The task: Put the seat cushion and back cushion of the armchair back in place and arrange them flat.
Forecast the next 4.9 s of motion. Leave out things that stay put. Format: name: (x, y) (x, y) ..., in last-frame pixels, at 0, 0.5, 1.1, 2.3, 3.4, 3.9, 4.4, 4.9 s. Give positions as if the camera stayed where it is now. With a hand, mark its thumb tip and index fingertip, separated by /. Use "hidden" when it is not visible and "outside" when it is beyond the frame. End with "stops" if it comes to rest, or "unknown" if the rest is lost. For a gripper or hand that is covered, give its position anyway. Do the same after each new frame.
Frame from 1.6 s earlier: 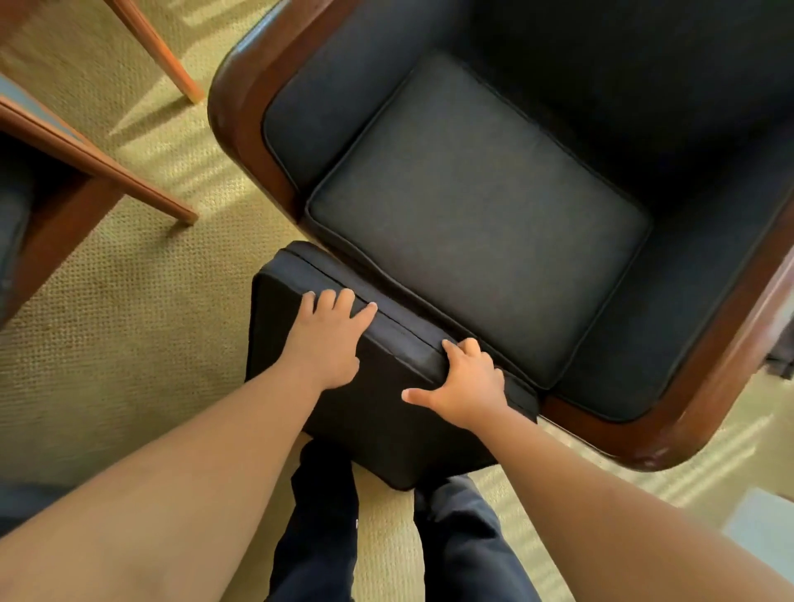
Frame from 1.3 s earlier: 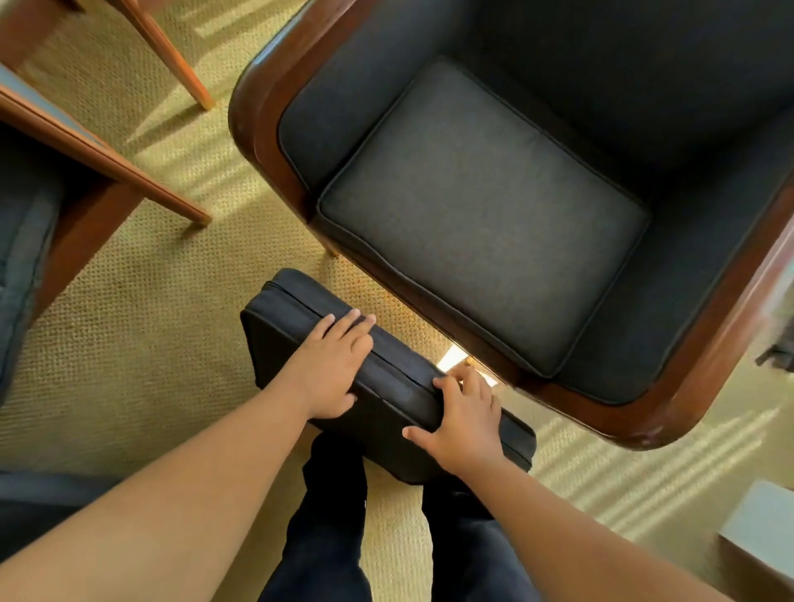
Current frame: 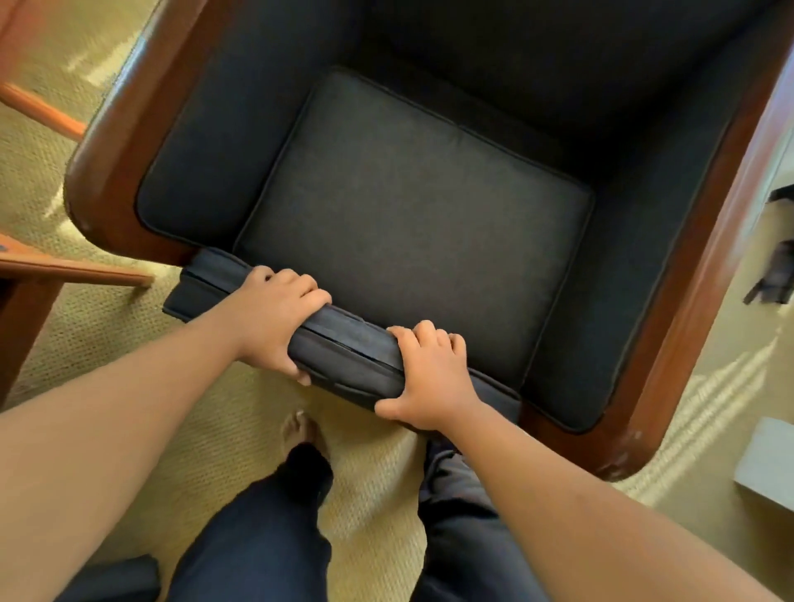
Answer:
dark rectangular armchair back cushion: (422, 223) (422, 223) (422, 223) (418, 212) (473, 119) (447, 173) (498, 46) outside
left hand: (314, 381)/(328, 300) (336, 339)/(326, 306) (336, 330)/(321, 306) (328, 341)/(327, 313) (403, 101)/outside (334, 189)/(385, 102) (397, 36)/outside outside
right hand: (374, 404)/(390, 332) (351, 387)/(393, 327) (392, 326)/(419, 338) (409, 305)/(430, 314) (530, 172)/(585, 29) (501, 261)/(526, 174) (580, 114)/outside (645, 83)/outside

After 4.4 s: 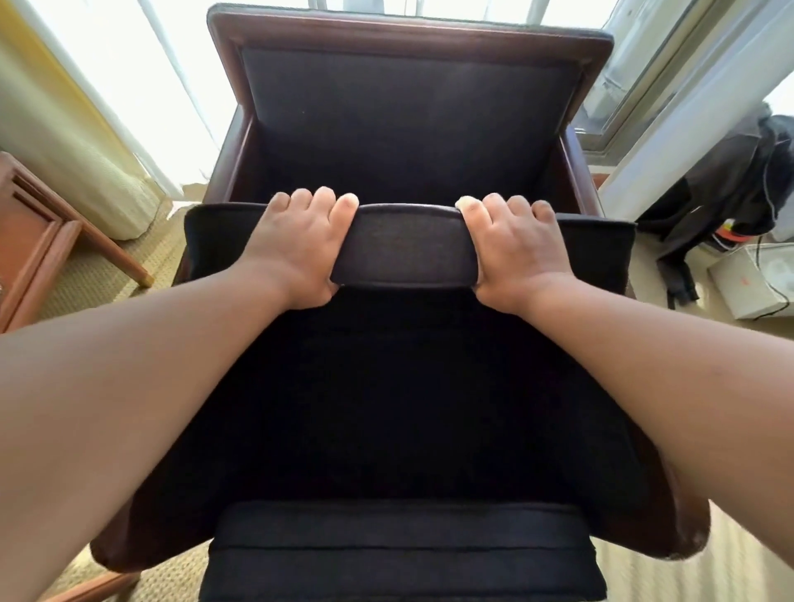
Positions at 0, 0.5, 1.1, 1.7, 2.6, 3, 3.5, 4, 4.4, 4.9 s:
dark square zippered armchair seat cushion: (403, 555) (403, 555) (403, 555) outside outside (420, 477) (403, 474) (403, 466) (407, 455) (393, 399)
dark rectangular armchair back cushion: (409, 267) (410, 248) (404, 218) stops
left hand: (337, 282)/(347, 203) (308, 233)/(352, 180) (376, 497)/(362, 446) outside/(359, 538) outside/(360, 553) (361, 395)/(346, 316) (334, 551)/(333, 467) (337, 549)/(340, 449) (336, 547)/(343, 433) (334, 476)/(344, 381)
right hand: (480, 277)/(467, 204) (506, 240)/(483, 171) (416, 491)/(423, 420) outside/(448, 544) outside/(501, 527) (514, 365)/(489, 293) (456, 545)/(462, 461) (449, 561)/(455, 449) (451, 552)/(449, 439) (437, 469)/(441, 389)

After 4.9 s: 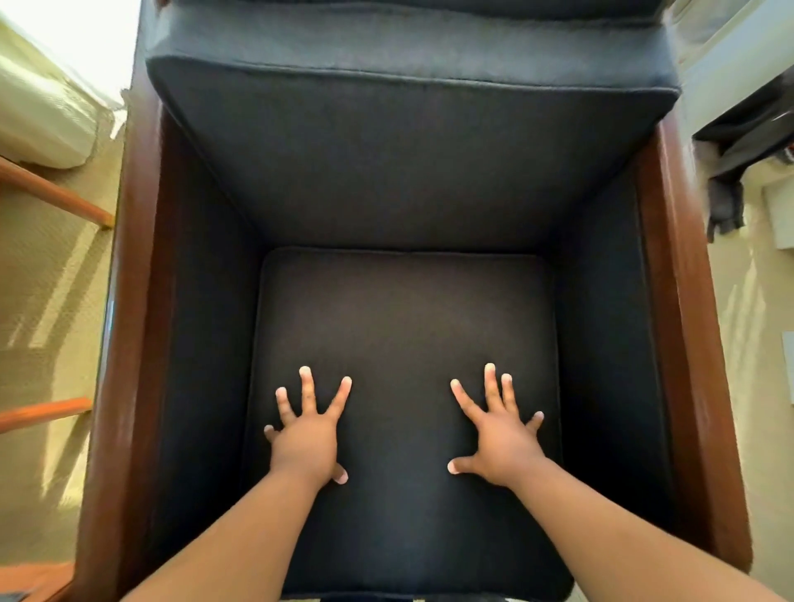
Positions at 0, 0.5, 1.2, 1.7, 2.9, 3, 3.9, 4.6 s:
dark square zippered armchair seat cushion: (403, 410) (402, 398) (416, 493) stops
dark rectangular armchair back cushion: (409, 137) (409, 137) (411, 155) (414, 159) (405, 292) (407, 296) (406, 283) (410, 302)
left hand: (342, 478)/(347, 376) (349, 448)/(348, 370) (360, 40)/(328, 7) (380, 153)/(331, 56) (375, 441)/(337, 414) (353, 461)/(336, 426) (348, 424)/(357, 433) (382, 435)/(364, 438)
right hand: (451, 472)/(455, 381) (448, 423)/(464, 355) (481, 50)/(520, 12) (463, 156)/(508, 48) (455, 438)/(476, 401) (470, 451)/(476, 421) (464, 404)/(472, 425) (455, 430)/(477, 433)

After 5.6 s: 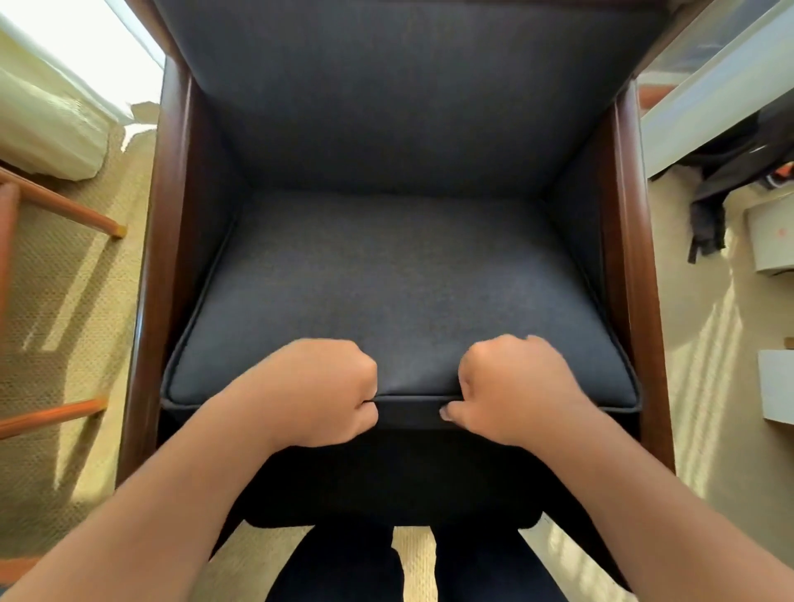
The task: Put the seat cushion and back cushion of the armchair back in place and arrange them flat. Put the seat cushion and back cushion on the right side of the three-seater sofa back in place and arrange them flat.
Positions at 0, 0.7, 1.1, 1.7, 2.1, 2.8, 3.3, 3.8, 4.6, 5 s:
dark rectangular armchair back cushion: (399, 298) (411, 157) (408, 116) (402, 129) (394, 151) (394, 151) hidden hidden hidden hidden
left hand: (375, 397)/(337, 404) (346, 103)/(316, 69) outside (355, 92)/(325, 23) (392, 421)/(376, 383) outside unknown
right hand: (438, 400)/(475, 392) (468, 55)/(482, 35) outside (456, 29)/(463, 5) (458, 408)/(448, 356) outside unknown

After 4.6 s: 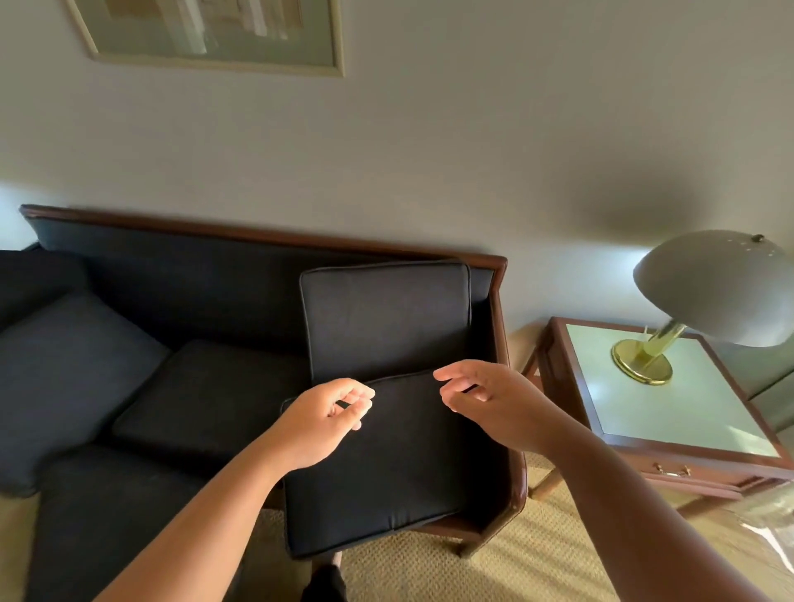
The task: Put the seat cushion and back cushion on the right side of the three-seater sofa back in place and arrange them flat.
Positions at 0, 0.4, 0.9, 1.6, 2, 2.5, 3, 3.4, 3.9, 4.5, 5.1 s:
dark rectangular sofa back cushion: (378, 462) (378, 462) (378, 462) (379, 453) (385, 445) (388, 446) (335, 389) (323, 407) (309, 412) (166, 415) (203, 412)
left hand: (365, 400)/(375, 393) (335, 361)/(343, 362) (345, 382)/(341, 381) (365, 360)/(344, 389) (376, 374)/(360, 386) (363, 394)/(357, 382) (243, 338)/(243, 332) (261, 362)/(257, 378) (252, 321)/(239, 345) (143, 355)/(139, 363) (229, 392)/(215, 381)
right hand: (447, 390)/(434, 373) (411, 341)/(407, 336) (392, 376)/(397, 366) (382, 389)/(399, 384) (393, 387)/(404, 385) (394, 400)/(399, 391) (303, 343)/(313, 333) (292, 355)/(287, 346) (266, 316)/(298, 329) (182, 350)/(203, 343) (295, 360)/(290, 336)

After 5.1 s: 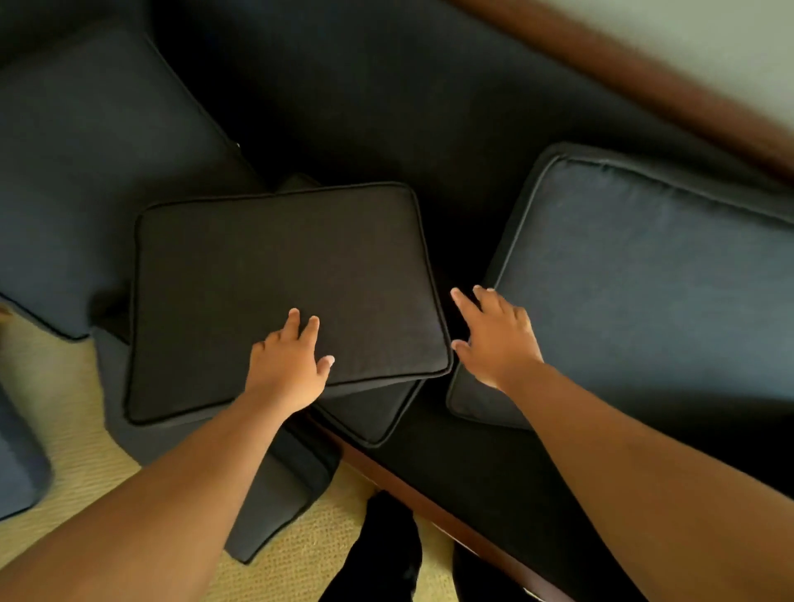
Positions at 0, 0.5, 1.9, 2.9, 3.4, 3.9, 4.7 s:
dark square sofa seat cushion: (645, 298) (645, 327) (698, 438) outside (550, 502) (565, 483) (606, 389)
left hand: (331, 352)/(313, 313) (648, 228)/(673, 161) (758, 379)/(688, 331) outside/(538, 597) (441, 553)/(462, 505) (497, 482)/(522, 407) (552, 389)/(564, 313)
right hand: (454, 338)/(458, 284) outside outside outside outside/(563, 578) (560, 551)/(589, 473) (592, 396)/(632, 348)

